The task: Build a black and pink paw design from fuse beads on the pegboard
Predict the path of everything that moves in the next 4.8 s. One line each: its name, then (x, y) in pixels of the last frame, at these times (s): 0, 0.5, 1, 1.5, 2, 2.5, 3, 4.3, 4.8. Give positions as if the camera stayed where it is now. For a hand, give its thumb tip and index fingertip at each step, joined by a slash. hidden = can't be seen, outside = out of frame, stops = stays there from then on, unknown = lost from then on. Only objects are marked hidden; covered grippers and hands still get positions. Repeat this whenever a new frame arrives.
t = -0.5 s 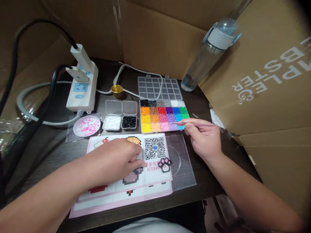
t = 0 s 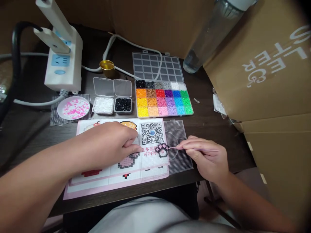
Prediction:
pink tweezers: (195, 149) (192, 148) (192, 148) (192, 148) (192, 148) (193, 148) (219, 100) (185, 110) (183, 110)
right hand: (186, 149)/(180, 151) (184, 147)/(178, 149) (183, 147)/(178, 150) (183, 147)/(178, 149) (183, 148)/(178, 149) (183, 147)/(178, 148) (210, 101)/(208, 92) (174, 109)/(171, 109) (173, 110)/(171, 109)

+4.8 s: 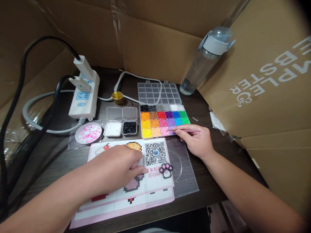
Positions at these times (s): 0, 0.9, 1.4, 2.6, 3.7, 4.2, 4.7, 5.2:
pink tweezers: (185, 130) (191, 129) (193, 171) (194, 171) (193, 172) (193, 169) (193, 171) (200, 158)
left hand: (144, 167)/(128, 172) (144, 167)/(128, 171) (143, 168)/(128, 171) (143, 164)/(129, 171) (139, 167)/(128, 170) (139, 167)/(127, 171) stops
right hand: (175, 130)/(173, 129) (180, 128)/(177, 128) (183, 172)/(180, 176) (182, 171)/(178, 175) (181, 171)/(177, 174) (182, 168)/(180, 173) (180, 170)/(177, 173) (189, 157)/(189, 158)

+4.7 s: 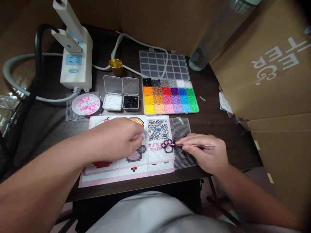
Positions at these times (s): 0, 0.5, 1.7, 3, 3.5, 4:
pink tweezers: (194, 146) (203, 135) (191, 105) (196, 139) (194, 139) (194, 140)
right hand: (181, 145)/(178, 147) (192, 133)/(192, 133) (181, 105)/(178, 106) (182, 142)/(179, 145) stops

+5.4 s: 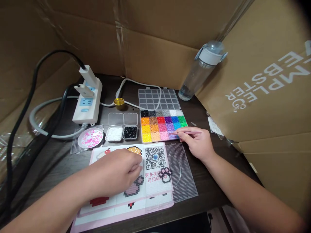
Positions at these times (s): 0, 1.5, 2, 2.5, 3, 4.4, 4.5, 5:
pink tweezers: (186, 132) (195, 175) (191, 174) stops
left hand: (138, 169)/(126, 175) (140, 169)/(129, 174) (140, 170)/(130, 175) (141, 169)/(130, 175) (141, 168)/(129, 175) (161, 183)/(165, 179) (160, 182)/(165, 179) (158, 183)/(168, 178)
right hand: (178, 132)/(175, 133) (184, 175)/(181, 179) (181, 174)/(177, 177) stops

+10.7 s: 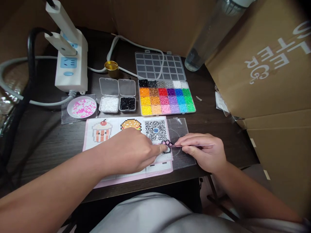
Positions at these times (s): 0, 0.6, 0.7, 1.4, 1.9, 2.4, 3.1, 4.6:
pink tweezers: (192, 145) (193, 145) (193, 145) (193, 145) (205, 127) (193, 102) (186, 133) (197, 98)
left hand: (156, 152)/(162, 150) (157, 154)/(163, 151) (156, 153)/(163, 151) (156, 154)/(164, 151) (147, 125)/(141, 133) (148, 145)/(131, 148) stops
right hand: (180, 146)/(177, 148) (179, 146)/(176, 147) (179, 147)/(176, 147) (180, 146)/(177, 146) (197, 127)/(195, 123) (182, 103)/(178, 103) (175, 145)/(172, 144) (185, 96)/(181, 96)

